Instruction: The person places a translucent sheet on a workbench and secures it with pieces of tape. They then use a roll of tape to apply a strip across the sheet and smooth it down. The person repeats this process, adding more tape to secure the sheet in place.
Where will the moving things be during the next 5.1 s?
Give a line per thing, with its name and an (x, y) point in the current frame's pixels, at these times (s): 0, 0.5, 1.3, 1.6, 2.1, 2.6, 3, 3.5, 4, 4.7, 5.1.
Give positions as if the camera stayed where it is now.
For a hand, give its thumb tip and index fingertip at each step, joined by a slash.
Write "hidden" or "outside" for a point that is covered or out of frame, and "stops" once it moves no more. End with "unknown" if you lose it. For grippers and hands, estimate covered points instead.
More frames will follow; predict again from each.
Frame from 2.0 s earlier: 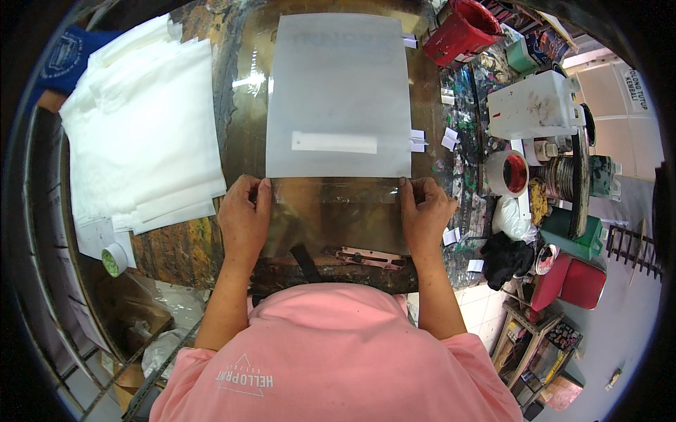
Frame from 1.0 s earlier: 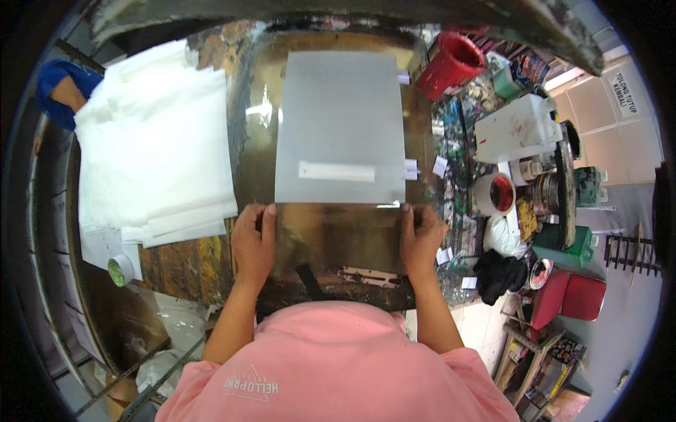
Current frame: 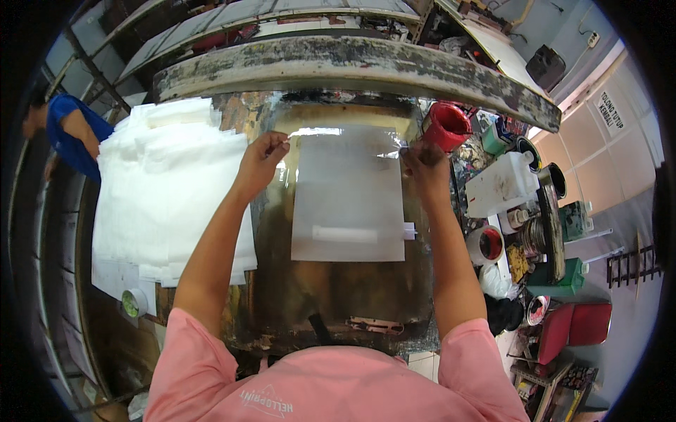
left hand: (289, 144)/(288, 142) (305, 122)/(300, 114) (305, 125)/(302, 113) (297, 129)/(295, 118) unknown
right hand: (405, 152)/(412, 151) (394, 125)/(400, 119) (399, 128)/(400, 119) (392, 123)/(397, 112) (393, 124)/(401, 112) (396, 128)/(406, 113) (395, 130)/(406, 114) (388, 137)/(400, 119) (376, 140)/(385, 132) (394, 134)/(402, 128) (350, 143)/(354, 132)

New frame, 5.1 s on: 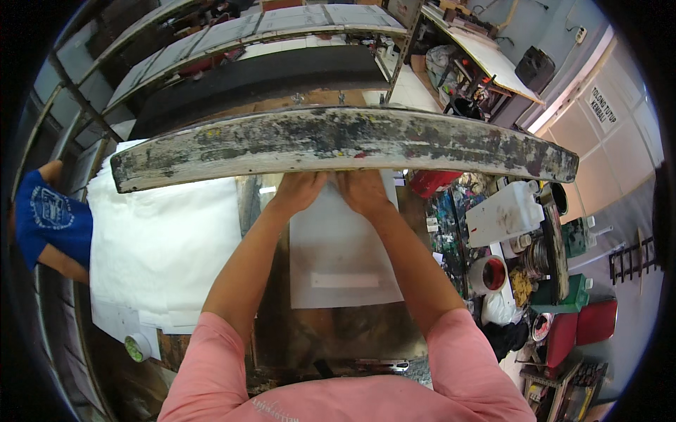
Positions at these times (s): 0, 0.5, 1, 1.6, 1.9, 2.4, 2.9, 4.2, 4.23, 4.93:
clear tape roll with red core: (487, 275) (487, 275) (487, 275) (487, 275) (487, 275) (487, 275) (486, 272) (408, 390) (410, 389) outside
left hand: (315, 174)/(313, 162) (322, 175)/(319, 164) (325, 169)/(326, 161) (348, 162)/(343, 145) (357, 166)/(352, 146) (388, 325)/(392, 289) (417, 328)/(408, 302) (391, 385)/(392, 380) (392, 385)/(392, 380) outside
right hand: (341, 176)/(345, 162) (338, 174)/(343, 155) (344, 156)/(359, 143) (348, 146)/(370, 132) (352, 145)/(364, 128) (476, 309)/(480, 289) (477, 287)/(484, 271) (401, 401)/(410, 384) (402, 403)/(412, 384) outside

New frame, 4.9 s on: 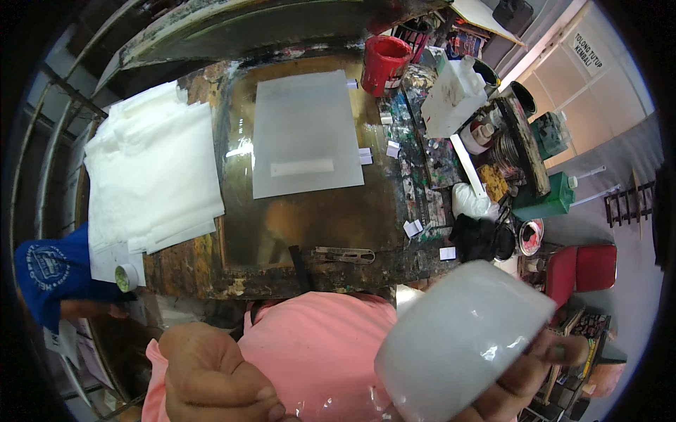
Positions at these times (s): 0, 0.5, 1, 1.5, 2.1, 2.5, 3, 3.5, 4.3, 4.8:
clear tape roll with red core: (463, 340) (440, 320) (457, 161) stops
short clear tape piece: (336, 404) (291, 393) (363, 228) (365, 221) (387, 205) (383, 211) (406, 221) (390, 198) (367, 174) (366, 169)
left hand: outside outside (332, 226)/(329, 220) (352, 215)/(349, 210) (283, 136)/(266, 118) (271, 109)/(248, 94) (257, 135)/(241, 116) (334, 201)/(331, 167) (349, 219)/(355, 174) (354, 213)/(361, 182)
right hand: (389, 315)/(412, 302) (395, 296)/(422, 289) (440, 171)/(453, 159) (371, 226)/(374, 217) (404, 207)/(408, 207) (402, 210)/(407, 212) (416, 217)/(421, 215) (403, 199)/(406, 198) (372, 179)/(377, 177) (369, 180)/(371, 174)

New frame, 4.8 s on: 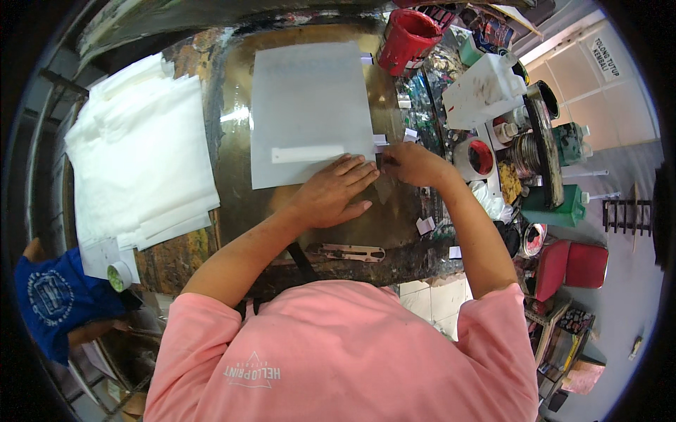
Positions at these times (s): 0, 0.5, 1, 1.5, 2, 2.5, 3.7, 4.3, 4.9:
small white paper tab: (410, 135) (410, 135) (410, 135) (410, 135) (410, 135) (414, 135) (325, 190) (322, 190) (320, 189)
left hand: (366, 206)/(375, 171) (371, 203)/(376, 172) (380, 207)/(379, 167) (386, 226)/(391, 177) (326, 206)/(327, 172) (273, 229)/(271, 212) (303, 217)/(307, 195) stops
right hand: (384, 169)/(385, 161) (385, 168)/(391, 160) (443, 179)/(450, 178) (443, 238)/(447, 231) (435, 219)/(444, 210) (423, 132)/(427, 127) (331, 201)/(341, 208) (328, 200)/(338, 206) (328, 199)/(338, 203)

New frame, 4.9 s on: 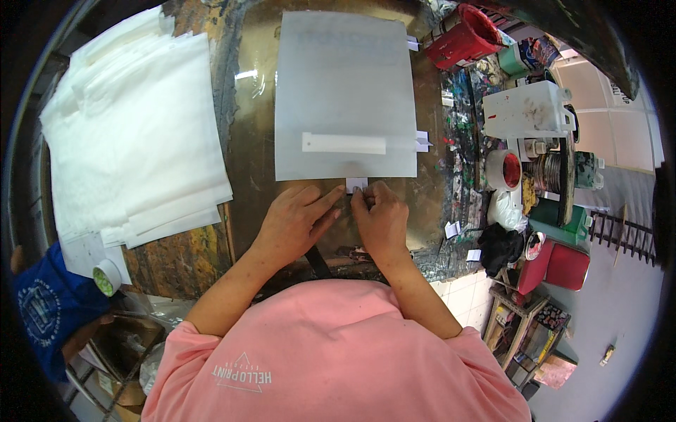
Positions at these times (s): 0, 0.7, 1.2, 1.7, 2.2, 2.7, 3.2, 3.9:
left hand: (333, 214)/(340, 188) (337, 211)/(348, 176) (339, 208)/(349, 174) (364, 212)/(353, 177) (364, 209)/(349, 174) (358, 214)/(351, 182) (366, 221)/(363, 186) unknown
right hand: (357, 193)/(367, 198) (351, 210)/(364, 181) (354, 202)/(364, 171) (393, 211)/(391, 192) (409, 228)/(408, 211) (403, 240)/(407, 219) (395, 243)/(399, 220) (447, 33)/(493, 16)

